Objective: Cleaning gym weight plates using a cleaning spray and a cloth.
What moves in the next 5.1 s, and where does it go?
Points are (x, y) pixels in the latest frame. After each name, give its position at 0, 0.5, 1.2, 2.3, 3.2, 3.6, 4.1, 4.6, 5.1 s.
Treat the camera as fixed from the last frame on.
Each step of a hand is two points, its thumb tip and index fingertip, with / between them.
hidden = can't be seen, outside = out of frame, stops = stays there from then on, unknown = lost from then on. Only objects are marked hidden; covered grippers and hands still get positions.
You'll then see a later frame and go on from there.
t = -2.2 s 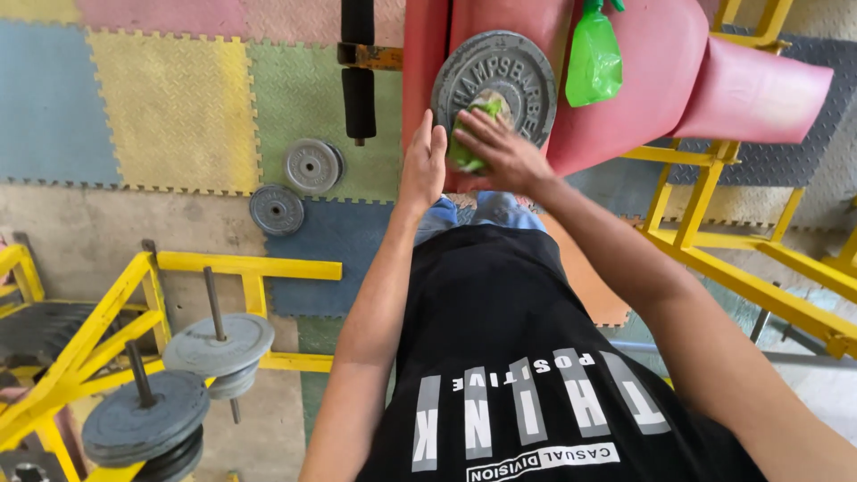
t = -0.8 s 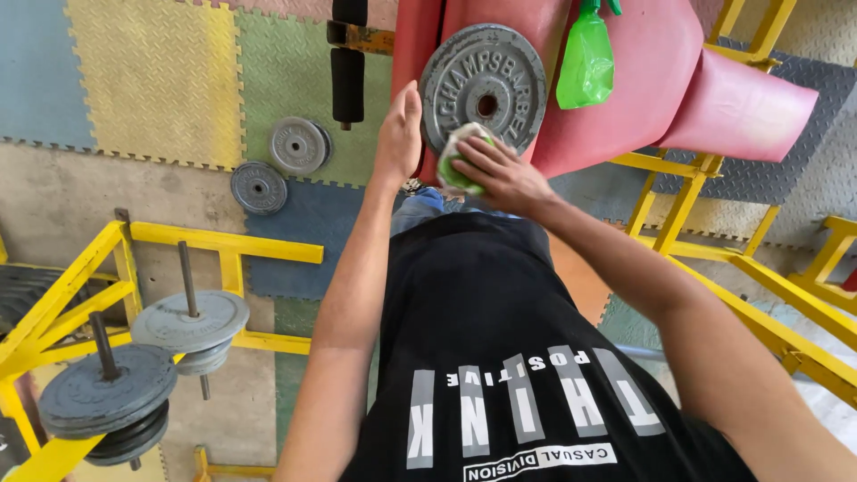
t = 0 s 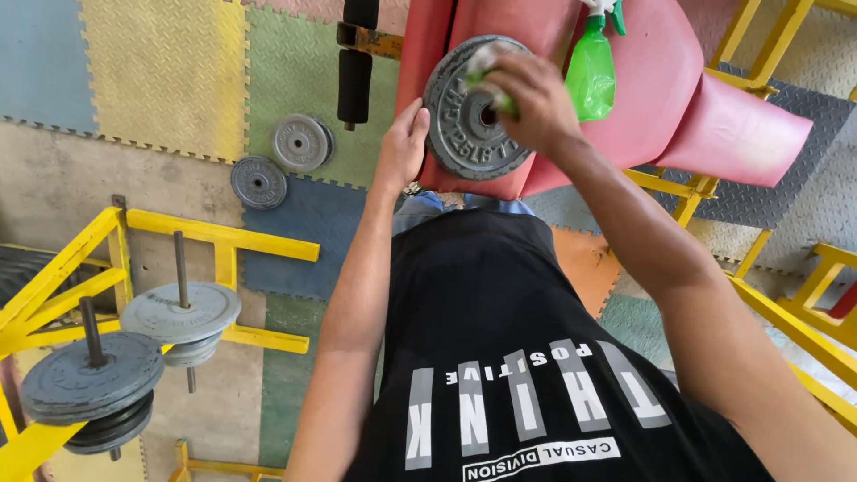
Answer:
green and white cloth: (493, 76) (491, 101) (497, 118) (474, 62) (524, 145) (451, 74) (510, 31) (490, 158) (519, 131)
left hand: (425, 110)/(419, 99) (432, 118)/(420, 100) (439, 116)/(424, 97) (417, 122)/(421, 109) (450, 121)/(434, 90) (421, 110)/(405, 84) (400, 111)/(394, 88) (402, 98)/(392, 76) (485, 135)/(483, 97)
right hand: (500, 109)/(488, 78) (492, 133)/(487, 99) (503, 135)/(490, 116) (474, 87)/(470, 65) (531, 167)/(520, 146) (463, 85)/(453, 62) (509, 49)/(504, 26) (506, 192)/(469, 171) (520, 159)/(521, 120)

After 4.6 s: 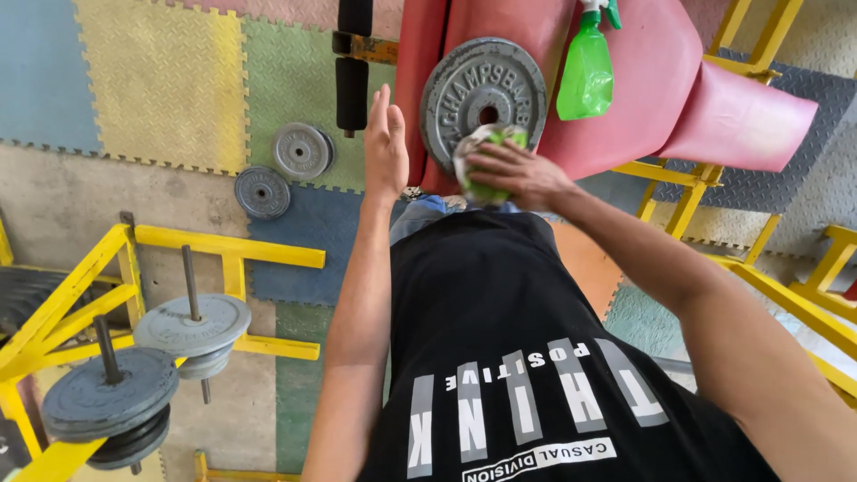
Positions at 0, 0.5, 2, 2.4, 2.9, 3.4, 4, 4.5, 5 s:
large gray weight plate: (485, 110) (485, 110) (516, 111) (488, 119) (482, 127) (480, 122) hidden hidden (479, 122)
green and white cloth: (487, 161) (515, 132) (543, 164) (531, 169) (477, 88) (466, 100) (463, 97) (512, 116) (499, 130)
left hand: (395, 107)/(385, 85) (480, 139)/(476, 101) (512, 100)/(518, 84) (433, 101)/(451, 88) (428, 117)/(411, 101) (430, 112)/(413, 92) unknown
right hand: (504, 194)/(467, 175) (517, 160)/(516, 121) (542, 171)/(536, 129) (525, 158)/(519, 130) (454, 133)/(467, 81) (469, 126)/(469, 93) (464, 128)/(464, 107) (522, 134)/(518, 115) (491, 154)/(509, 126)

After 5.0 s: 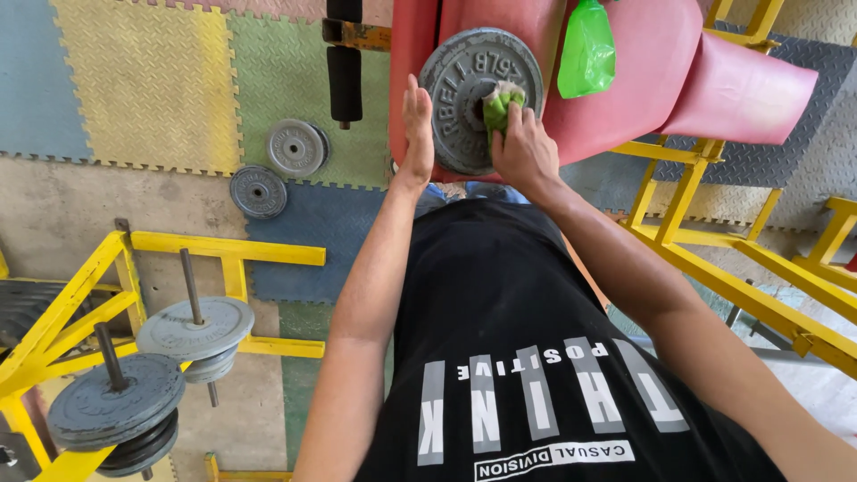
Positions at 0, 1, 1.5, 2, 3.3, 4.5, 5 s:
green and white cloth: (502, 108) (486, 100) (450, 75) (463, 86) (466, 137) (542, 126) (508, 47)
right hand: (495, 134)/(512, 104) (502, 110)/(484, 102) (472, 94)/(456, 67) (456, 122)/(439, 89) (459, 164)/(446, 142) (535, 118)/(537, 104) (506, 69)/(521, 27)

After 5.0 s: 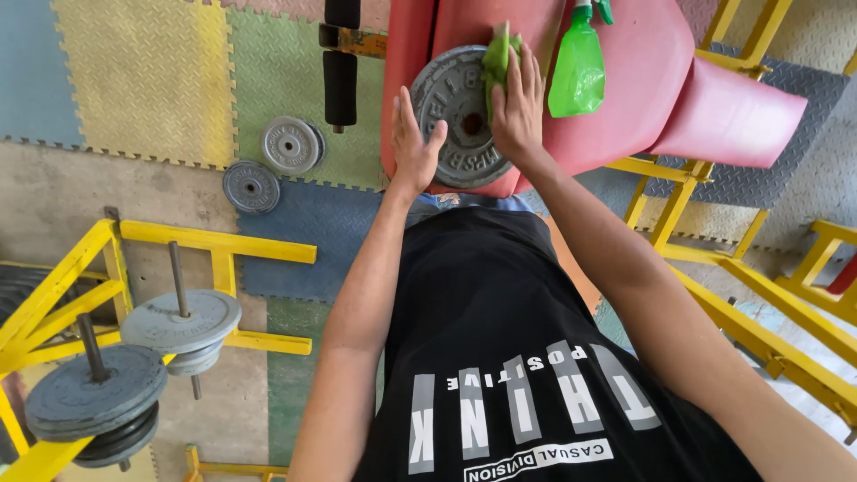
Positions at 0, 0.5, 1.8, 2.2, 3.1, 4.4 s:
green and white cloth: (499, 64) (483, 58) (440, 172) (504, 105) (542, 66) (523, 14)
left hand: (445, 123)/(400, 88) (422, 115)/(392, 91) (366, 119)/(378, 93) (443, 141)/(404, 96) (447, 146)/(403, 99) (413, 132)/(407, 141)
right hand: (497, 86)/(513, 46) (492, 79)/(496, 40) (448, 202)/(420, 184) (516, 130)/(518, 102) (540, 90)/(552, 79) (483, 109)/(487, 90)

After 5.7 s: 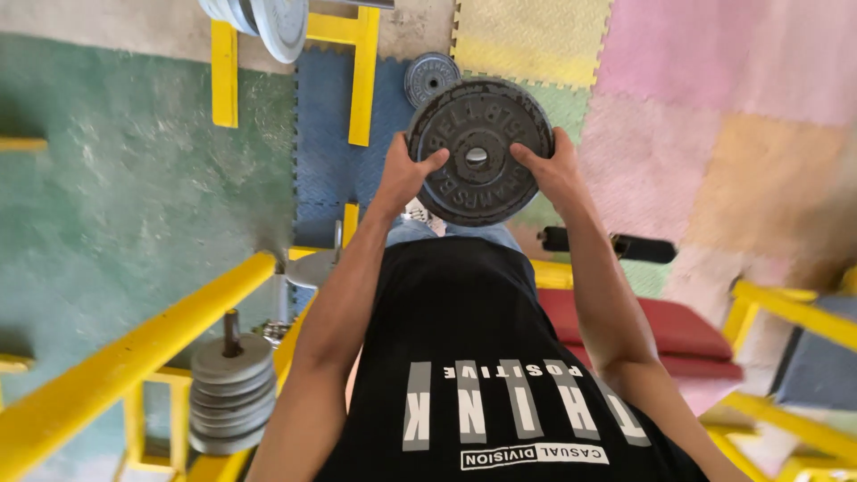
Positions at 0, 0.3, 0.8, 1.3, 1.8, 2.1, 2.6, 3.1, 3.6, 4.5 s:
large gray weight plate: (479, 153) (482, 112) (437, 29) outside outside outside outside outside outside outside
left hand: (446, 152)/(425, 134) (449, 121)/(419, 114) (389, 31)/(368, 40) outside outside outside outside outside outside outside
right hand: (514, 147)/(533, 138) (517, 94)/(534, 79) outside outside outside outside outside outside outside outside

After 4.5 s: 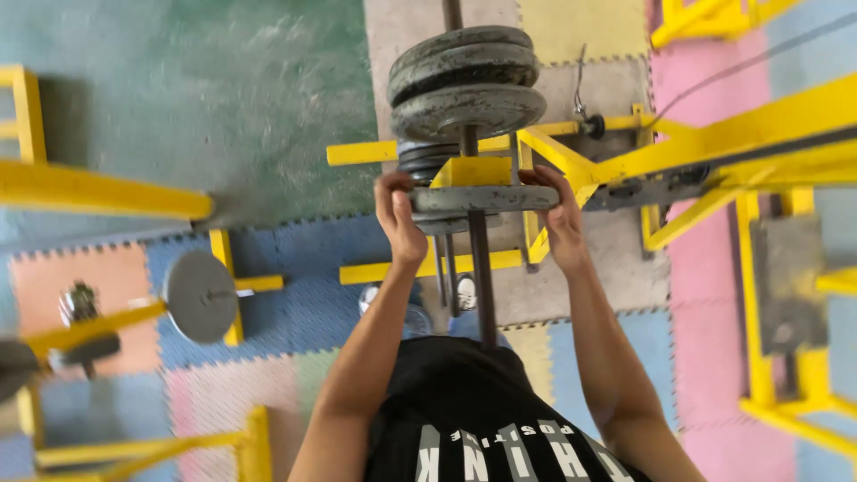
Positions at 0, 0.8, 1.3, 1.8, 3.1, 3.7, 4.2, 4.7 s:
large gray weight plate: (481, 199) (488, 150) (488, 150) (488, 150) hidden hidden hidden hidden
dark gray weight plate: hidden (399, 339) (399, 339) (399, 339) (417, 316) (421, 346) (373, 460) outside
left hand: (397, 192)/(407, 181) (364, 406)/(346, 402) outside (383, 463)/(380, 461) unknown
right hand: (559, 213)/(539, 167) (437, 294)/(428, 290) (404, 425)/(399, 418) (382, 368)/(381, 366) (418, 304)/(428, 299) (408, 331)/(419, 325) (353, 437)/(365, 428) outside

